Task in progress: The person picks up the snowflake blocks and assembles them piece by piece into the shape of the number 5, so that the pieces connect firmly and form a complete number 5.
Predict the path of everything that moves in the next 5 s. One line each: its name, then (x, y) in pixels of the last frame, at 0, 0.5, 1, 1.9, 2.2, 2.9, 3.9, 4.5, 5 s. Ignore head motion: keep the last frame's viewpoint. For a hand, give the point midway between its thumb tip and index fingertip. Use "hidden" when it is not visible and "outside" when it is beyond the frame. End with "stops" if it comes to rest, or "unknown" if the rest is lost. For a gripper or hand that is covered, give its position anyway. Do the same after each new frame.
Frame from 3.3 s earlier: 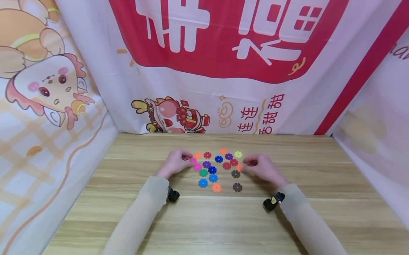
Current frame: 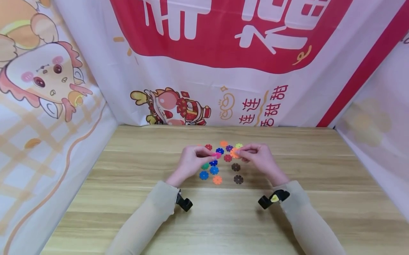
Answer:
pink snowflake block: (217, 155) (220, 155) (221, 156) (222, 156) (222, 156) (223, 154) (224, 155) stops
left hand: (213, 156) (215, 157) (217, 157) (217, 157) (218, 157) (217, 156) (212, 157) (203, 172) (203, 175)
right hand: (234, 151) (231, 151) (229, 153) (227, 153) (226, 154) (226, 153) (227, 154) stops

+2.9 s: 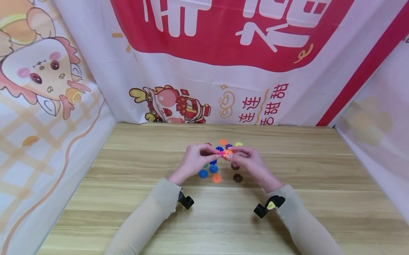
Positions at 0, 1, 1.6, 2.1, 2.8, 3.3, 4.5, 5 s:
light blue snowflake block: (203, 174) (203, 174) (203, 174) (204, 174) (207, 169) (210, 159) (215, 157) (216, 159)
left hand: (217, 155) (212, 156) (203, 170) (202, 173) (203, 169) (206, 159) (211, 154) (212, 155)

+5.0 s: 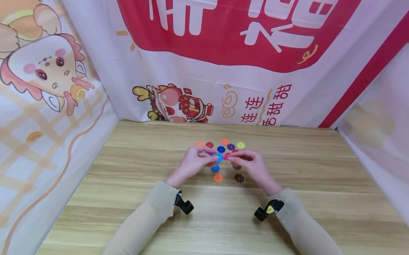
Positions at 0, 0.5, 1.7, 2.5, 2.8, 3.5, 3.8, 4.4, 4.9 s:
orange snowflake block: hidden hidden (233, 158) (239, 155) stops
light blue snowflake block: (219, 158) (219, 158) (218, 156) (225, 152) stops
orange snowflake block: (219, 178) (219, 178) (219, 178) (219, 178) (218, 178) (218, 175) (216, 169) (209, 155) (213, 154)
left hand: (215, 154) (217, 158) (216, 156) (217, 177) (216, 178) (215, 176) (213, 168) (205, 154) (209, 156)

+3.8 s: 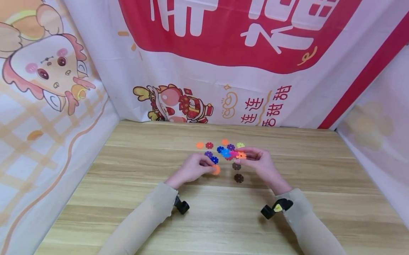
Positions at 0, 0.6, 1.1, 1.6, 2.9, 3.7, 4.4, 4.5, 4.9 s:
pink snowflake block: (234, 154) (233, 155) (232, 155) (231, 157) (232, 160) stops
light blue snowflake block: (226, 153) (225, 154) (224, 154) (222, 156) (224, 160) stops
orange snowflake block: (216, 169) (209, 155) (213, 154) (213, 156) (216, 158) stops
left hand: (213, 168) (205, 154) (209, 156) (209, 157) (213, 159) (211, 162) (212, 163) (212, 163) (212, 159)
right hand: (234, 154) (233, 154) (231, 155) (229, 156) (221, 158) (221, 160) stops

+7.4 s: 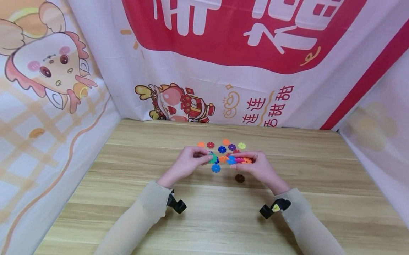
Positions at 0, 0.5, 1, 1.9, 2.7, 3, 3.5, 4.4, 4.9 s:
green snowflake block: (213, 158) (214, 159) (216, 161) (217, 162) (217, 161) (218, 161) (223, 155) stops
left hand: (209, 156) (209, 156) (211, 158) (213, 158) (214, 157) (214, 154) (211, 160) (215, 169) (214, 170)

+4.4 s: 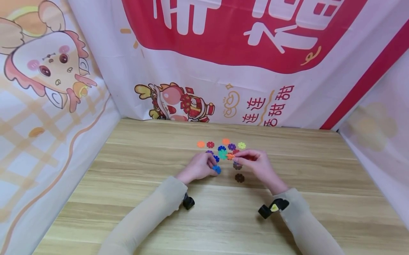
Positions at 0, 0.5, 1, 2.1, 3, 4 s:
orange snowflake block: (231, 157) (231, 157) (232, 156) (230, 161) (231, 164) (230, 165)
light blue snowflake block: (217, 170) (216, 170) (219, 163) stops
left hand: (214, 169) (214, 170) (216, 165) (219, 161) stops

